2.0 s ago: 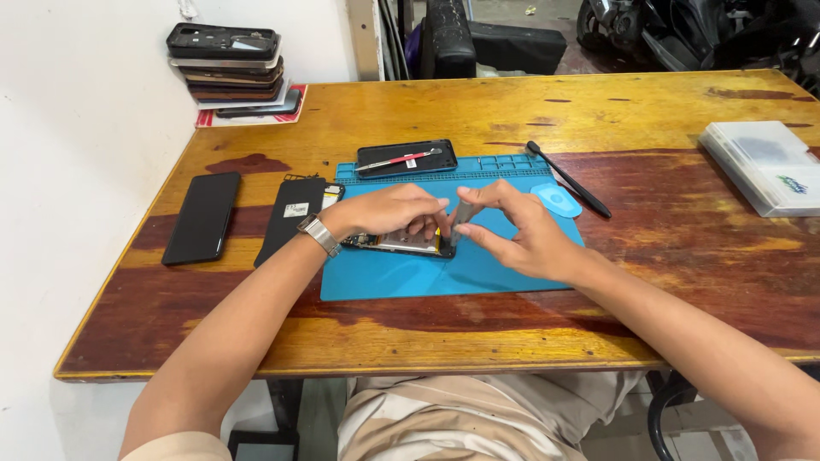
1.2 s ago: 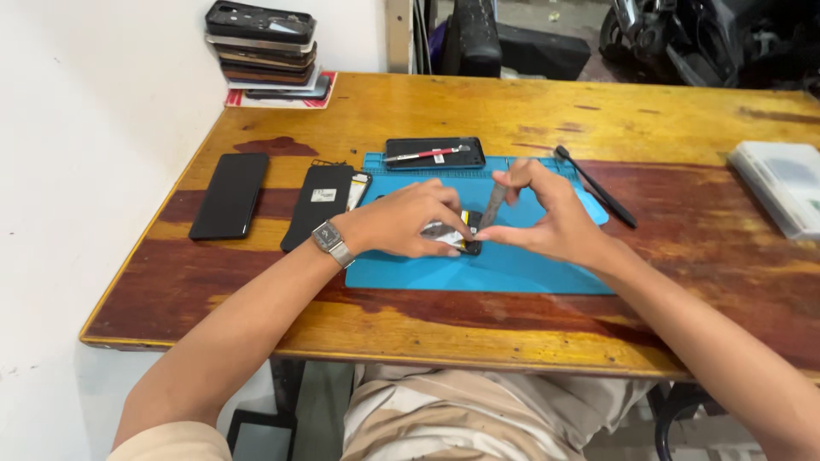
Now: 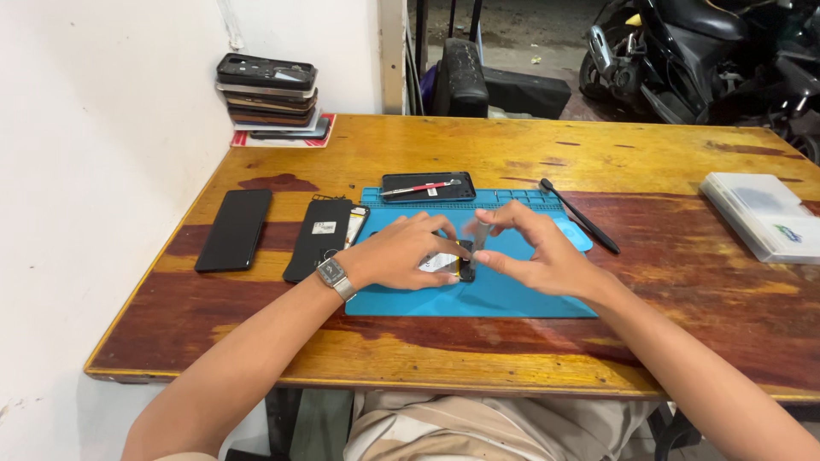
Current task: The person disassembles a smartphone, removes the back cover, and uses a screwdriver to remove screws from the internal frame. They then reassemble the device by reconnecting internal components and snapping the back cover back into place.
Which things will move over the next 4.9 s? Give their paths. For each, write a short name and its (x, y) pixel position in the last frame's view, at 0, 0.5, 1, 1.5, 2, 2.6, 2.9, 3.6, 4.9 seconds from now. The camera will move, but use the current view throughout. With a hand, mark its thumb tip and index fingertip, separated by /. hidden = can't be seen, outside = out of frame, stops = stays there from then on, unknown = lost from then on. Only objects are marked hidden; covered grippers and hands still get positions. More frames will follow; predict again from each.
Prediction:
silver precision screwdriver: (480, 236) (485, 233) (487, 231) (560, 171) (569, 216) (559, 206) (534, 209) (533, 203) (526, 199)
black cleaning brush: (579, 215) (579, 215) (579, 215) (570, 209) (564, 204) (596, 193) stops
right hand: (483, 262)/(478, 219) (487, 259)/(496, 221) (478, 252)/(489, 223) (546, 180)/(548, 143) (561, 242)/(581, 236) (553, 216)/(546, 204) (533, 218)/(519, 202) (524, 212)/(519, 202) (515, 204)/(521, 208)

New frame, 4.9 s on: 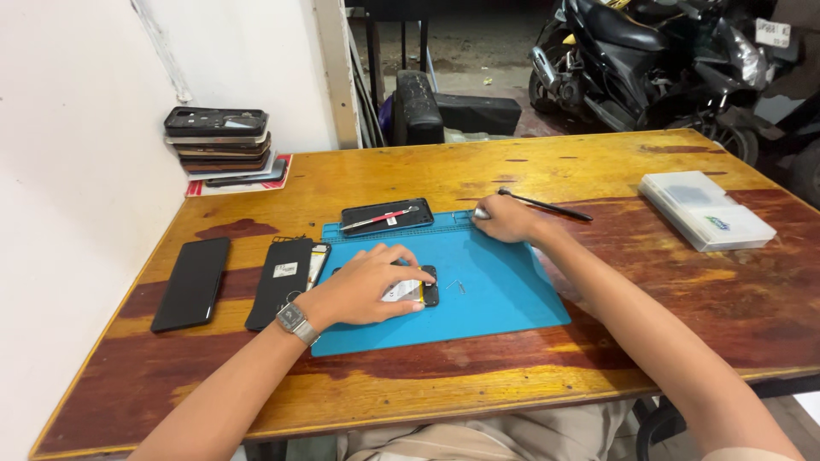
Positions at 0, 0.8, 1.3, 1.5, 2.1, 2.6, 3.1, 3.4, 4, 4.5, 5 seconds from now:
silver precision screwdriver: (483, 214) (456, 244) (461, 239) (457, 231) (482, 202) (489, 210) (486, 209) (480, 210) (467, 236) (467, 236) (450, 249)
left hand: (418, 309)/(431, 286) (422, 266)/(417, 234) (417, 260)/(417, 252) (419, 258)/(415, 250) (414, 276)/(409, 272) (415, 281)/(410, 274) (415, 286)/(413, 279) (417, 286)/(415, 277) (416, 281)/(412, 272) stops
right hand: (474, 220)/(480, 222) (426, 242)/(424, 251) (430, 243)/(426, 249) (428, 236)/(430, 242) (465, 205)/(469, 205) (480, 219)/(474, 213) (476, 217)/(478, 214) (476, 215)/(483, 214) (453, 250)/(450, 247) (460, 256)/(456, 249) (446, 262)/(446, 255)

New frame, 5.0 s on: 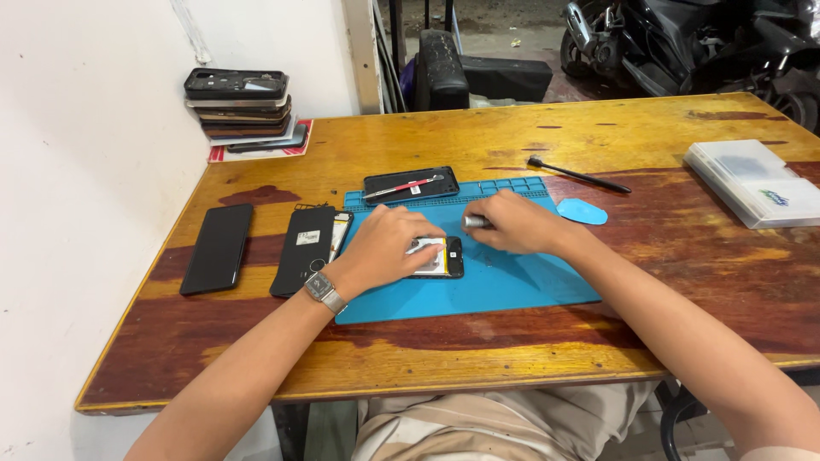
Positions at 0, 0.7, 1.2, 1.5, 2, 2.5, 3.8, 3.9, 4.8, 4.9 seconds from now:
silver precision screwdriver: (477, 222) (472, 224) (472, 210) (465, 194) (483, 188) (478, 199) (465, 204) (465, 203) (456, 211) (454, 211)
left hand: (442, 249)/(440, 241) (444, 244)/(442, 231) (438, 225)/(438, 217) (433, 217)/(431, 211) (441, 230)/(433, 224) (439, 228)/(435, 224) (453, 243)/(452, 236) (448, 236)/(450, 238) (443, 233)/(440, 250) (441, 233)/(443, 247)
right hand: (472, 235)/(473, 228) (465, 235)/(468, 225) (448, 218)/(445, 227) (457, 204)/(448, 202) (472, 198)/(500, 163) (467, 208)/(498, 178) (454, 207)/(467, 172) (455, 205)/(469, 173) (446, 218)/(455, 182) (445, 220)/(454, 187)

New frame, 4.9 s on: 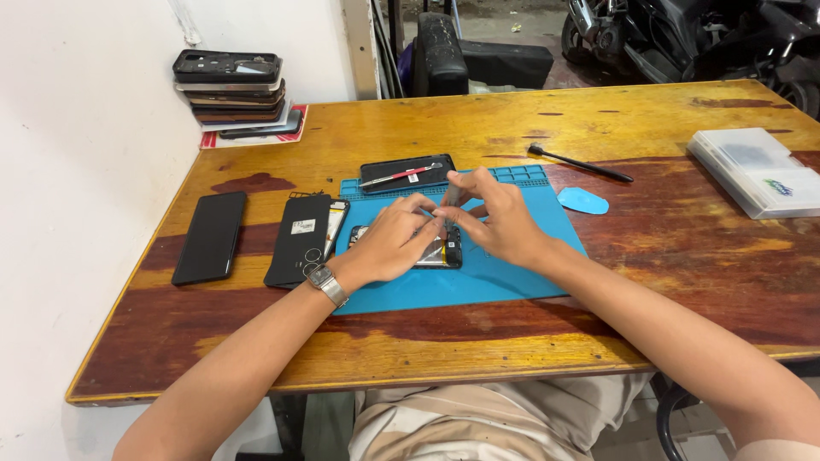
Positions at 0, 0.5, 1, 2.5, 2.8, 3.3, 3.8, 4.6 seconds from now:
silver precision screwdriver: (451, 202) (455, 199) (449, 200) (482, 167) (484, 198) (476, 209) (492, 201) (477, 212)
left hand: (438, 224)/(439, 239) (427, 225)/(436, 226) (433, 251)/(440, 231) (454, 277)/(446, 221) (449, 276)/(444, 219) (453, 272)/(438, 220) (427, 285)/(415, 222) (362, 204)/(337, 195)
right hand: (442, 212)/(451, 177) (450, 203)/(459, 189) (450, 210)/(445, 177) (482, 178)/(476, 135) (470, 215)/(466, 219) (456, 235)/(470, 232) (467, 214)/(476, 210) (468, 224)/(471, 206)

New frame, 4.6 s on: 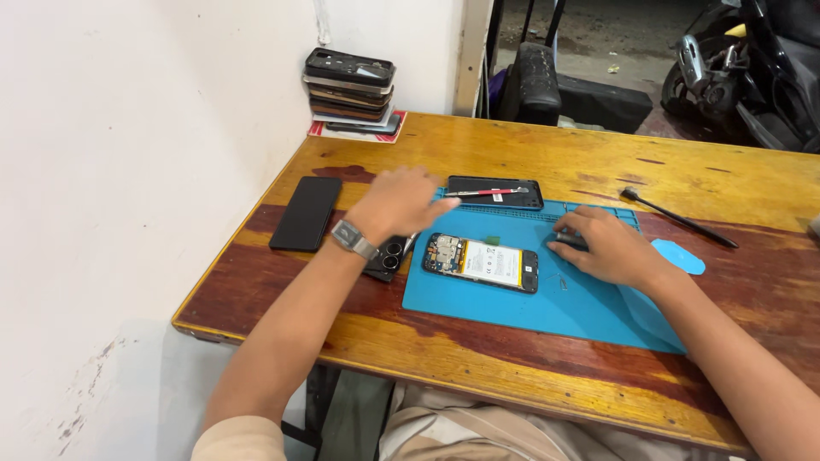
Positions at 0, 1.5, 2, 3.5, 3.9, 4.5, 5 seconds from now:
silver precision screwdriver: (570, 238) (562, 234) (564, 237) (603, 240) stops
blue phone back cover with black inside: (495, 193) (495, 193) (501, 189) (550, 245) (523, 249) (526, 282) (559, 271)
red-handled metal tool: (487, 192) (487, 192) (492, 199) (512, 212) (502, 216) (488, 221) (488, 221)
left hand: (456, 206)/(431, 193) (419, 173)/(400, 154) (482, 201)/(479, 198) (490, 214)/(481, 204) (499, 233)/(503, 216) (452, 254)/(447, 228) (447, 257)/(453, 226)
right hand: (554, 248)/(559, 231) (554, 246)/(555, 231) (555, 246)/(560, 233) (520, 278)/(543, 217) (493, 281)/(529, 221) (522, 319)/(513, 254) (530, 296)/(530, 226)

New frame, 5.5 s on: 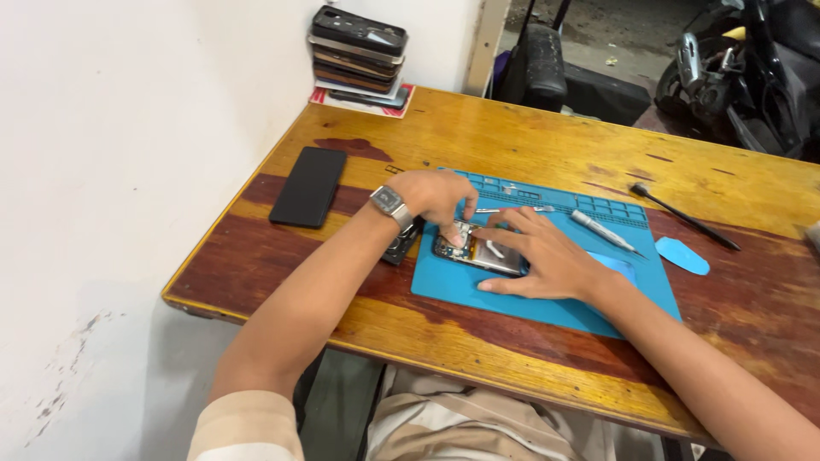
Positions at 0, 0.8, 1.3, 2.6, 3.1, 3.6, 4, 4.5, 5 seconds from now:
right hand: (481, 292)/(476, 237) (481, 280)/(480, 237) (480, 280)/(475, 235) (483, 281)/(480, 240) (483, 281)/(480, 239) (484, 283)/(480, 240) (484, 285)/(483, 238) (475, 284)/(480, 233) (466, 284)/(483, 240)

